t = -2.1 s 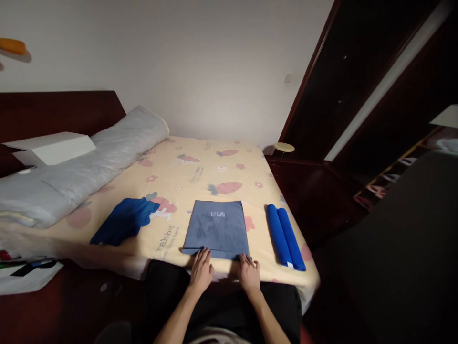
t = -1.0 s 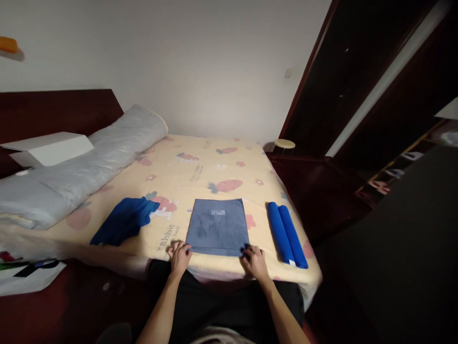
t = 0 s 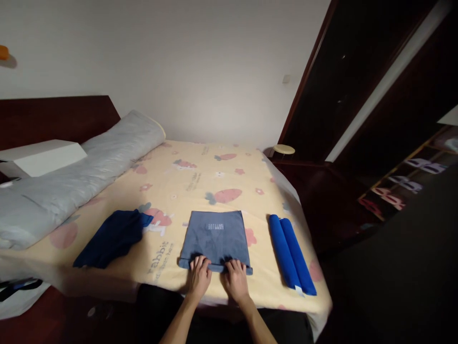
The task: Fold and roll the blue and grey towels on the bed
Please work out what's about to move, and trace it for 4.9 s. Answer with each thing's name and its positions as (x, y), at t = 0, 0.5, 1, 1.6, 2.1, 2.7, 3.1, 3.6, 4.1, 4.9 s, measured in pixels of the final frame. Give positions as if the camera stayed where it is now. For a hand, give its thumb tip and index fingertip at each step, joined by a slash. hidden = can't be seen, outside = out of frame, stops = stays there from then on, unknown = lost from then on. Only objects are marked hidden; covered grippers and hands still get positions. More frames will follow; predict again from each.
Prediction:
left hand: (205, 270)/(211, 266) (199, 263)/(202, 259) (202, 266)/(210, 260) (201, 264)/(206, 257) (196, 262)/(202, 252) (195, 263)/(197, 250) (206, 266)/(215, 258) (193, 260)/(198, 249) (201, 263)/(211, 249) (196, 256)/(199, 243)
right hand: (230, 274)/(224, 268) (231, 270)/(228, 261) (221, 271)/(217, 262) (221, 270)/(217, 260) (218, 276)/(214, 263) (232, 269)/(233, 257) (217, 271)/(210, 261) (228, 262)/(228, 252) (225, 256)/(223, 248) (230, 255)/(229, 246)

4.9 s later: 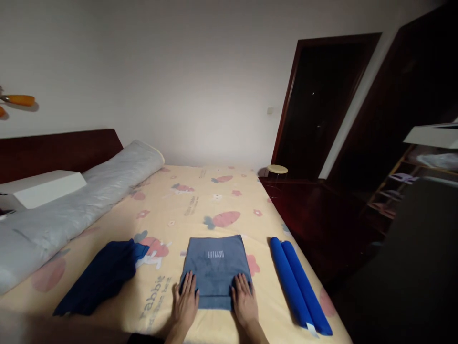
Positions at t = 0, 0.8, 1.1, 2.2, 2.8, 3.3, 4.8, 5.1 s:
grey towel: (216, 271) (216, 270) (216, 270) (216, 272) (215, 282) (215, 283) (215, 279) (215, 279)
left hand: (195, 291)/(198, 275) (205, 296)/(218, 278) (198, 286)/(202, 271) (181, 309)/(195, 294) (179, 316)/(189, 310) (179, 316)/(183, 305) (201, 307)/(207, 290) (202, 295)/(202, 279)
right hand: (232, 289)/(230, 277) (221, 291)/(217, 278) (239, 280)/(239, 268) (247, 306)/(240, 300) (247, 316)/(245, 319) (249, 313)/(245, 302) (226, 307)/(220, 292) (229, 292)/(230, 279)

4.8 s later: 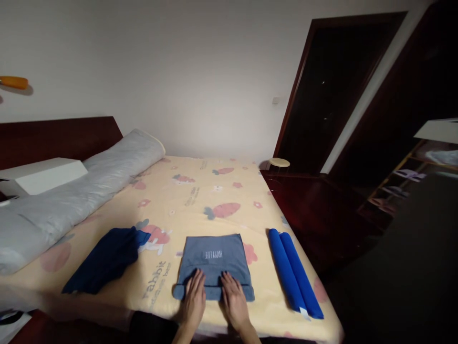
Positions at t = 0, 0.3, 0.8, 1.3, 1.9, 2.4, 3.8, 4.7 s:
left hand: (199, 290)/(206, 275) (201, 280)/(201, 265) (200, 282)/(208, 269) (198, 281)/(205, 269) (200, 275)/(205, 260) (194, 269)/(193, 257) (207, 288)/(216, 277) (183, 297)/(192, 292)
right hand: (223, 290)/(218, 277) (226, 277)/(228, 265) (216, 278)/(214, 267) (213, 281)/(207, 269) (210, 276)/(208, 260) (217, 272)/(215, 259) (218, 302)/(212, 288) (244, 299)/(238, 292)

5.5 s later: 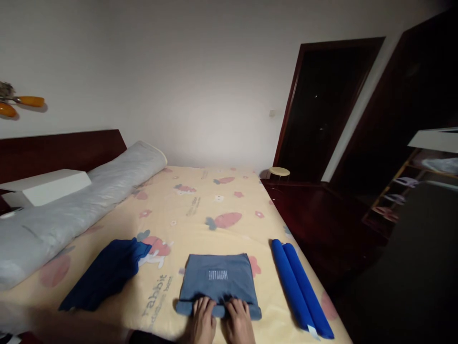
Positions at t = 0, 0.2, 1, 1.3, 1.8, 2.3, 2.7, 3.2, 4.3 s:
left hand: (206, 319)/(215, 304) (207, 312)/(215, 301) (197, 298)/(199, 285) (203, 307)/(213, 293) (199, 293)/(200, 281) (203, 289)/(204, 275) (196, 289)/(198, 274) (204, 286)/(208, 267) (199, 281)/(198, 266)
right hand: (229, 320)/(222, 307) (227, 315)/(218, 303) (238, 297)/(236, 288) (227, 303)/(220, 292) (238, 291)/(237, 280) (233, 286)/(234, 275) (240, 291)/(238, 276) (221, 282)/(221, 270) (238, 268)/(242, 258)

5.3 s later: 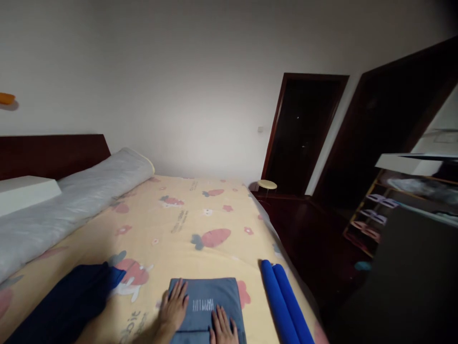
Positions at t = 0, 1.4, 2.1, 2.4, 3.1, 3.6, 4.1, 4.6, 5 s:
grey towel: (204, 312) (205, 320) (205, 321) (203, 321) (204, 321) (201, 319) (203, 321) (204, 317) (205, 325)
left hand: (186, 296)/(188, 281) outside/(180, 331) outside/(200, 328) (185, 337)/(188, 316) (194, 325)/(195, 305) (172, 318)/(172, 300) outside/(189, 334) outside/(184, 324) (174, 332)/(183, 325)
right hand: (210, 327)/(210, 311) outside outside/(204, 334) (219, 339)/(213, 321) (209, 322)/(210, 307) (227, 311)/(232, 297) outside/(225, 325) outside/(225, 326) (230, 331)/(226, 317)

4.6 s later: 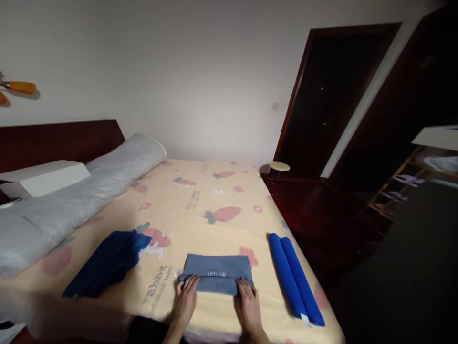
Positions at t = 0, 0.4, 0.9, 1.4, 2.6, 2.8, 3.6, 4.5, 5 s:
grey towel: (217, 274) (217, 280) (216, 279) (214, 279) (215, 282) (214, 280) (211, 282) (213, 272) (222, 293)
left hand: (189, 293)/(200, 278) (193, 283)/(199, 279) (210, 294)/(217, 276) (193, 278)/(194, 266) (191, 281)/(198, 276) (190, 281)/(196, 273) (196, 293)/(199, 268) unknown
right hand: (240, 295)/(234, 281) (238, 286)/(235, 276) (219, 298)/(214, 279) (234, 283)/(236, 270) (238, 281)/(232, 271) (236, 282)/(231, 269) (228, 290)/(226, 268) (237, 262)/(234, 258) (227, 287)/(218, 272)

